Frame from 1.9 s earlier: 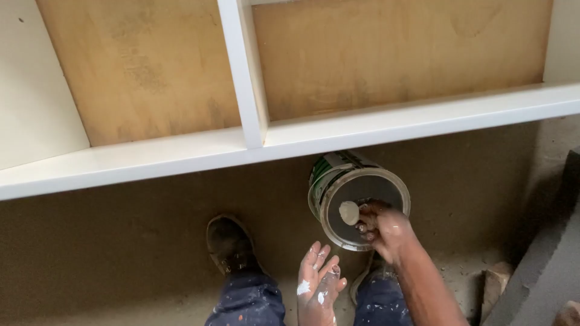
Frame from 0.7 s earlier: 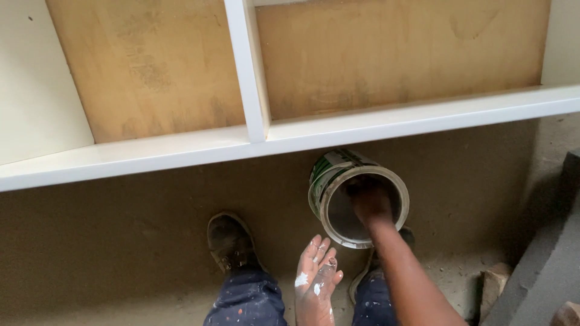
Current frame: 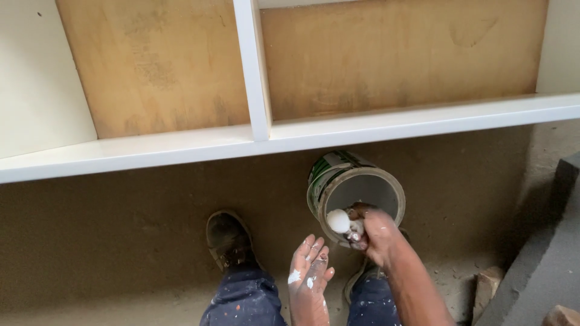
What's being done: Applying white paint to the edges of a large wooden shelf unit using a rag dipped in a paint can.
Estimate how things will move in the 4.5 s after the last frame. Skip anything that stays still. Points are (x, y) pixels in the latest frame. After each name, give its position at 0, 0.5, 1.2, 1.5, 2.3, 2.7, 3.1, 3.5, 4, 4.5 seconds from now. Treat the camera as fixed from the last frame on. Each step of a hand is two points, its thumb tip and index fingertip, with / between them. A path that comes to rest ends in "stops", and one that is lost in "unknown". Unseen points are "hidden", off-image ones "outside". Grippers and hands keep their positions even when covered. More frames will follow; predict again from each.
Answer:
paint-soaked white rag: (343, 223) (332, 216) (407, 217) (541, 266) outside outside outside (579, 123) outside outside
left hand: (320, 254)/(312, 238) (306, 255)/(307, 240) (315, 243)/(330, 255) (373, 286)/(382, 309) outside/(547, 222) outside outside outside outside outside
right hand: (352, 215)/(351, 216) (341, 220)/(338, 219) (421, 216)/(409, 209) outside/(516, 242) outside outside outside (578, 128)/(575, 112) outside outside

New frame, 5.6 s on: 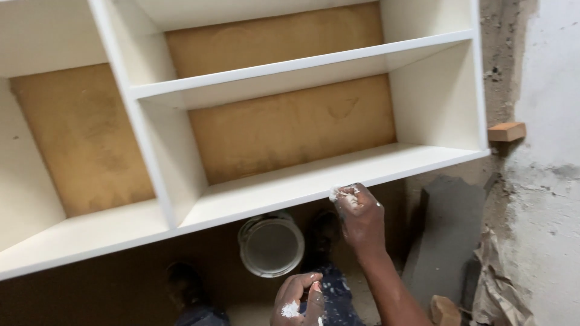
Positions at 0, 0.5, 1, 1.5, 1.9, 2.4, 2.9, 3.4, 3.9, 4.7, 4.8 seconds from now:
green and white paint can: (271, 245) (271, 245) (271, 245) (271, 245) (271, 245) (273, 236) (254, 250) (202, 291) outside (126, 325) outside
paint-soaked white rag: (342, 196) (155, 242) (335, 189) (323, 233) (281, 249) (277, 248) (274, 248) (214, 291) outside (190, 274) (193, 272)
left hand: (315, 285)/(325, 281) (169, 319)/(184, 316) (238, 302)/(245, 293) (247, 259)/(247, 261) (257, 244)/(259, 255) (248, 246)/(247, 244) (234, 275)/(241, 267) outside/(198, 297) outside outside/(142, 322) outside
right hand: (336, 197)/(338, 199) (149, 243)/(156, 236) (330, 190)/(331, 191) (326, 237)/(327, 231) (278, 253)/(292, 243) (296, 226)/(303, 226) (277, 246)/(279, 245) (220, 285)/(219, 285) outside/(220, 325) (192, 292)/(194, 296) (199, 290)/(200, 290)

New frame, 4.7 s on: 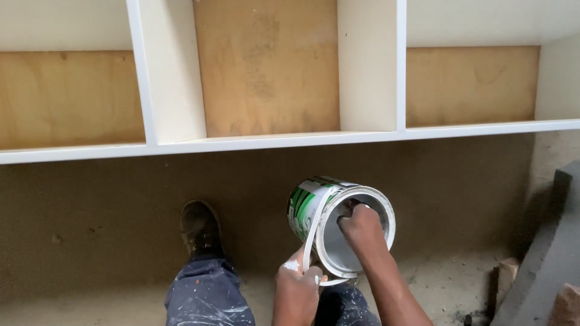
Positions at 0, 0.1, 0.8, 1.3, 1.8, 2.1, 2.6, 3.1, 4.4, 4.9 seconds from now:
green and white paint can: (342, 226) (339, 224) (333, 221) (323, 216) (319, 213) (317, 214) (320, 212) (316, 202) (295, 201) (292, 203)
paint-soaked white rag: (348, 206) (346, 207) (341, 232) (355, 241) (338, 243) (349, 256) (334, 245) (333, 235) (313, 211) (321, 193)
left hand: (313, 274)/(318, 240) (312, 274)/(320, 242) (312, 269)/(323, 235) (305, 263)/(314, 236) (305, 261)/(321, 235) (304, 263)/(314, 234) (307, 263)/(308, 230) (302, 253)/(306, 222) (288, 229)/(292, 217) (294, 248)/(298, 221)
right hand: (350, 225)/(351, 229) (350, 227)/(358, 224) (354, 233)/(353, 233) (365, 241)/(363, 243) (355, 249)/(347, 248) (357, 257)/(355, 260) (348, 230)/(343, 244) (337, 230)/(339, 244) (319, 209)/(316, 206) (328, 197)/(327, 191)

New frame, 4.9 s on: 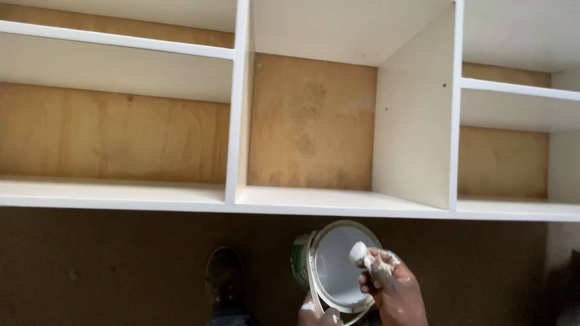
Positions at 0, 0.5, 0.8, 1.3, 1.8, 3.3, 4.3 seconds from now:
green and white paint can: (339, 265) (343, 268) (345, 263) (369, 269) (362, 267) (286, 273) (251, 269)
paint-soaked white rag: (363, 256) (399, 221) (330, 223) (509, 225) (431, 220) (344, 214) (392, 221)
left hand: (334, 312)/(335, 282) (328, 316)/(322, 288) (327, 296)/(328, 308) (345, 311)/(351, 301) (342, 312)/(348, 299) outside/(261, 304) (220, 324)/(228, 302)
right hand: (371, 262)/(368, 254) (400, 226)/(401, 216) (328, 225)/(330, 218) (511, 225)/(518, 221) (429, 216)/(430, 220) (348, 217)/(345, 216) (397, 228)/(398, 220)

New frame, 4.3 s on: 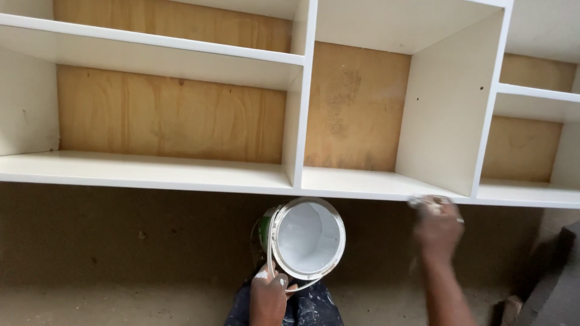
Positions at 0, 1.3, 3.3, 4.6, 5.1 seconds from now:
green and white paint can: (303, 237) (200, 231) (31, 223) (138, 243) (49, 259)
paint-soaked white rag: (422, 204) (217, 190) outside (92, 266) (38, 274)
left hand: (284, 278)/(285, 262) (175, 268)/(173, 257) (1, 269)/(16, 258) (100, 281)/(110, 272) outside/(28, 293)
right hand: (426, 210)/(427, 203) (211, 192)/(215, 192) outside (88, 273)/(96, 263) (19, 288)/(50, 269)

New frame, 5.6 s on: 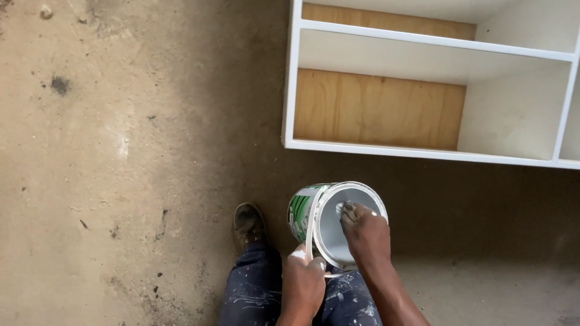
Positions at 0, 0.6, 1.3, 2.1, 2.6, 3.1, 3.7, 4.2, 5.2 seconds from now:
green and white paint can: (337, 224) (334, 231) (331, 233) (330, 226) (330, 226) (329, 226) (332, 222) (333, 223) (325, 222)
paint-soaked white rag: (343, 210) (341, 209) (333, 234) (337, 212) (334, 224) (332, 233) (334, 243) (339, 244) (332, 244)
left hand: (317, 262)/(323, 259) (313, 271)/(325, 255) (310, 275)/(323, 258) (309, 267)/(312, 241) (311, 266)/(318, 243) (312, 263)/(315, 240) (317, 260)/(319, 237) (318, 263)/(312, 239) (311, 256)/(307, 235)
right hand: (344, 211)/(346, 214) (342, 214)/(346, 220) (347, 239)/(345, 234) (336, 223)/(341, 228) (347, 223)/(346, 222) (335, 234)/(338, 237) (343, 243)/(337, 243) (351, 241)/(346, 241) (340, 249)/(335, 239)

